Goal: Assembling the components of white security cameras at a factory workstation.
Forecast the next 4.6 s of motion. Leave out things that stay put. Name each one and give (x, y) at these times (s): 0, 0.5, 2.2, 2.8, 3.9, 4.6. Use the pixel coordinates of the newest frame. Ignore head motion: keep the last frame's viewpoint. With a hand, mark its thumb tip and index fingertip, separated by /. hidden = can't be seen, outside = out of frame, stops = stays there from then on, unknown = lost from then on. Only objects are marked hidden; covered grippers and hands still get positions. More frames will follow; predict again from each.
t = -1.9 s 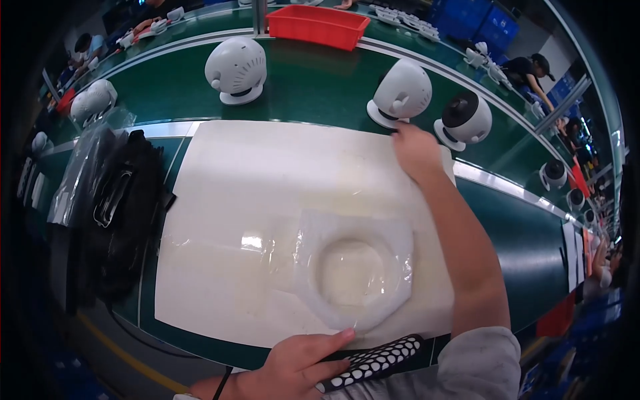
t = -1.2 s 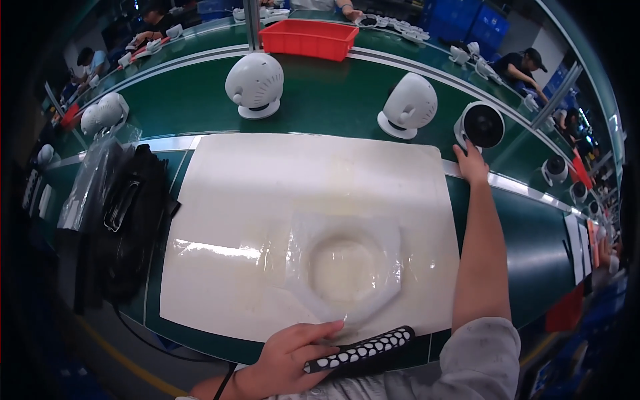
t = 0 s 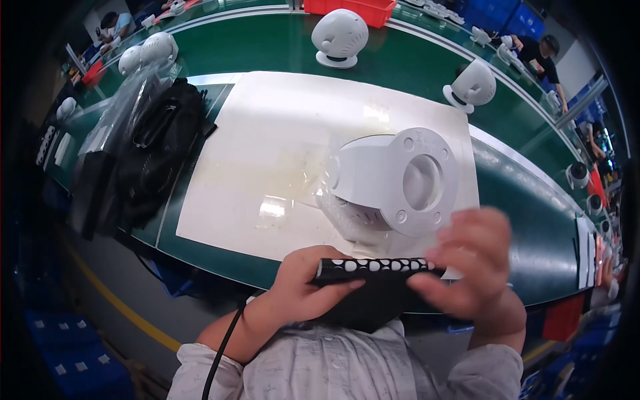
black sheet of adhesive rubber pads: (375, 282) (375, 287) (382, 268) (375, 268) (363, 253) (376, 241)
white security camera: (390, 185) (390, 185) (379, 190) (374, 185) (382, 174) (383, 176)
left hand: (352, 282)/(346, 270) (367, 285)/(357, 280) (352, 270)/(354, 255) (349, 267)/(353, 252) (363, 248)/(358, 229) (365, 242)/(353, 223)
right hand: (421, 274)/(435, 240) (397, 302)/(404, 307) (431, 167)/(459, 101) (410, 185)/(406, 158) (390, 243)/(390, 229) (430, 207)/(433, 200)

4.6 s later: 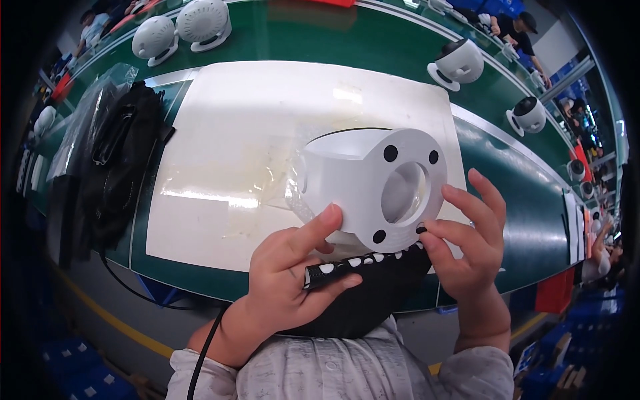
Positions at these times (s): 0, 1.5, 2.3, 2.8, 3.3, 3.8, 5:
black sheet of adhesive rubber pads: (365, 282) (367, 283) (349, 260) (333, 249) (331, 250) (328, 248) (333, 247)
white security camera: (372, 188) (442, 54) stops
white security camera: (458, 63) (458, 63) (355, 160) (341, 161) stops
left hand: (352, 282)/(337, 261) (330, 304)/(330, 286) (327, 271)/(316, 256) (319, 252)/(311, 234) (309, 250)/(295, 241) (309, 251)/(293, 242) (310, 256)/(316, 239)
right hand: (429, 237)/(433, 231) (436, 87)/(444, 81) (407, 118)/(395, 107) (371, 249)/(384, 216) (396, 233)/(398, 202) (393, 228)/(400, 211) (389, 230)/(406, 175)

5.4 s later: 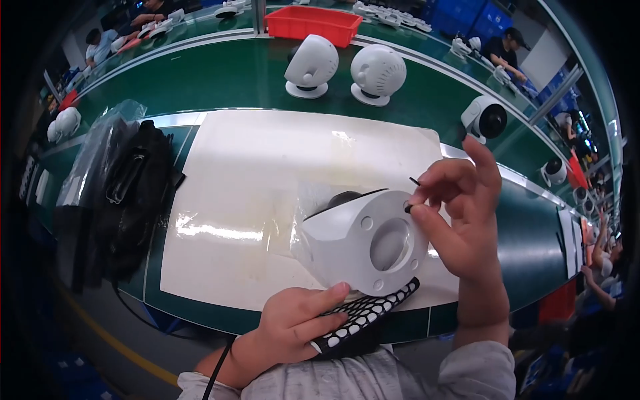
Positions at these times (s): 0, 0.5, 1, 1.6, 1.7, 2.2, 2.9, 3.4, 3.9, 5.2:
black sheet of adhesive rubber pads: (365, 318) (363, 320) (364, 318) (355, 315) (352, 315) (353, 317) (356, 312) (363, 304) (365, 304) (326, 300)
white security camera: (362, 240) (361, 241) (359, 242) (354, 226) (352, 223) (353, 220) (360, 217) (360, 216) (364, 221) (358, 77)
left hand: (335, 322)/(340, 318) (334, 328)/(339, 317) (335, 325)/(341, 316) (332, 315)/(333, 306) (334, 312)/(331, 305) (338, 315)/(331, 300) (341, 314)/(331, 297) (344, 311)/(329, 301) (338, 311)/(331, 297) (294, 308)/(292, 295)
right hand: (422, 210)/(463, 134) (421, 236)/(438, 190) (392, 230)/(384, 167) (385, 262)/(389, 257) (382, 267)/(384, 261) (385, 261)/(385, 252) (388, 303)/(390, 295) (416, 258)/(423, 254) (422, 256)/(423, 247) (424, 126)/(432, 126)

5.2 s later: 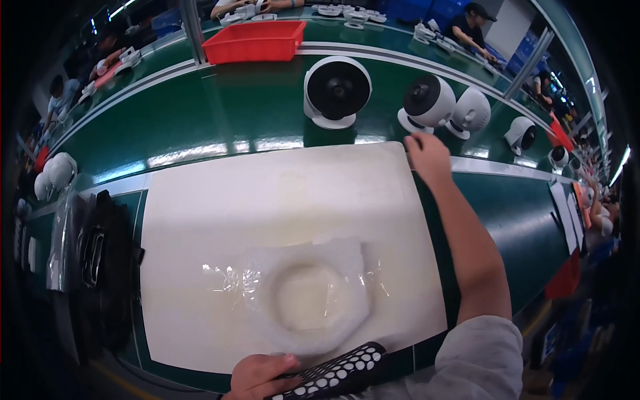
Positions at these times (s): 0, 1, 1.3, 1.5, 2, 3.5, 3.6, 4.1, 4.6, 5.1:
black sheet of adhesive rubber pads: (332, 375) (286, 354) (283, 350) (279, 350) (271, 351) (247, 357) (241, 357) (269, 352) (274, 356) (266, 354)
white security camera: (427, 103) (437, 166) (417, 177) (386, 186) (168, 304) (233, 267) (233, 267) (234, 278) (247, 285) (237, 281)
white security camera: (469, 112) (485, 155) (467, 150) stops
left hand: (299, 388)/(294, 380) (266, 364)/(255, 345) (267, 358)/(249, 347) (265, 357)/(250, 347) (254, 354)/(241, 345) (243, 354)/(228, 349) (242, 355)/(232, 348) (245, 357)/(243, 346) (244, 359)/(247, 349) (247, 357)/(248, 350)
right hand: (407, 139)/(415, 137) (437, 192)/(444, 180) (407, 208)/(417, 185) (406, 191)/(419, 178) (304, 240)/(303, 231) (277, 354)/(274, 357) (271, 354)/(264, 358) (286, 245)/(293, 152) (286, 285)/(253, 265) (258, 290)/(215, 244)

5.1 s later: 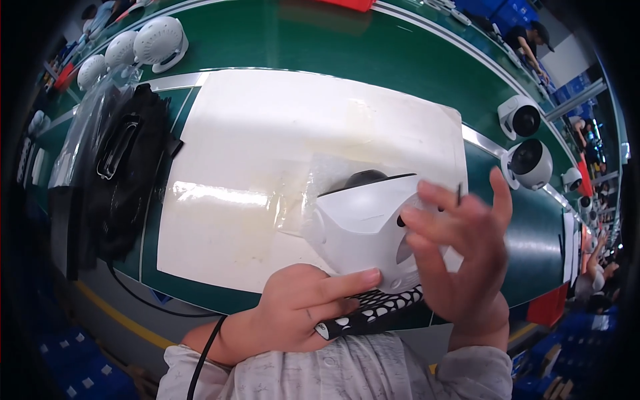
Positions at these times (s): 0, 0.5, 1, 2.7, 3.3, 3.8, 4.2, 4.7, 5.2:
black sheet of adhesive rubber pads: (372, 312) (365, 311) (373, 308) (374, 317) (370, 340) (363, 312) (317, 288) (304, 291) (306, 295)
white security camera: (378, 228) (383, 227) (383, 224) (392, 237) (382, 234) (382, 234) (399, 63) (446, 61) (446, 61)
white security camera: (160, 42) (160, 42) (160, 42) (160, 42) (160, 42) (160, 42) (160, 42) (160, 42) (328, 22)
left hand: (342, 314)/(354, 307) (348, 309)/(351, 300) (348, 309)/(351, 298) (347, 317)/(348, 309) (213, 359)/(223, 345) (324, 317)/(332, 306) (279, 294)/(272, 275) (265, 299)/(264, 285) (272, 300)/(268, 282)
right hand: (415, 244)/(440, 191) (406, 277)/(407, 272) (394, 311)/(403, 285) (425, 318)/(444, 287) (408, 334)/(402, 329) (424, 240)/(439, 190) (415, 60)/(418, 52) (351, 79)/(355, 76) (352, 50)/(360, 39)

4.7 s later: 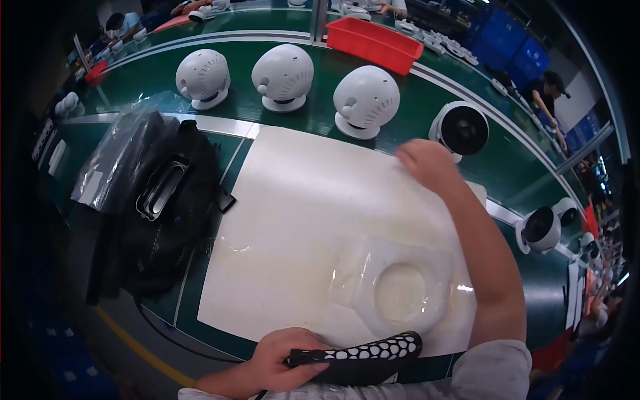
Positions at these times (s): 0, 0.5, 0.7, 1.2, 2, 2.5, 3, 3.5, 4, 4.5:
black sheet of adhesive rubber pads: (358, 358) (359, 361) (367, 374) (392, 379) (395, 380) (399, 385) (408, 378) (413, 369) stops
white security camera: (366, 100) (421, 129) (471, 249) (426, 308) (426, 308) (426, 308) (425, 309) (424, 307) (422, 306) (427, 304)
left hand: (319, 365)/(321, 353) (325, 365)/(326, 351) (336, 379)/(330, 370) (362, 377)/(359, 367) (370, 381)/(353, 381) (370, 382)/(350, 385) (384, 378)/(381, 376) (390, 373)/(384, 366) (389, 373)/(386, 363) (391, 372)/(390, 362)
right hand: (397, 156)/(399, 152) (416, 141)/(423, 130) (517, 227)/(506, 217) (456, 374)/(459, 339) (437, 373)/(455, 360) (435, 374)/(473, 373) (485, 316)/(558, 283) (483, 309)/(550, 278) (463, 318)/(499, 286) (463, 335)/(474, 328)

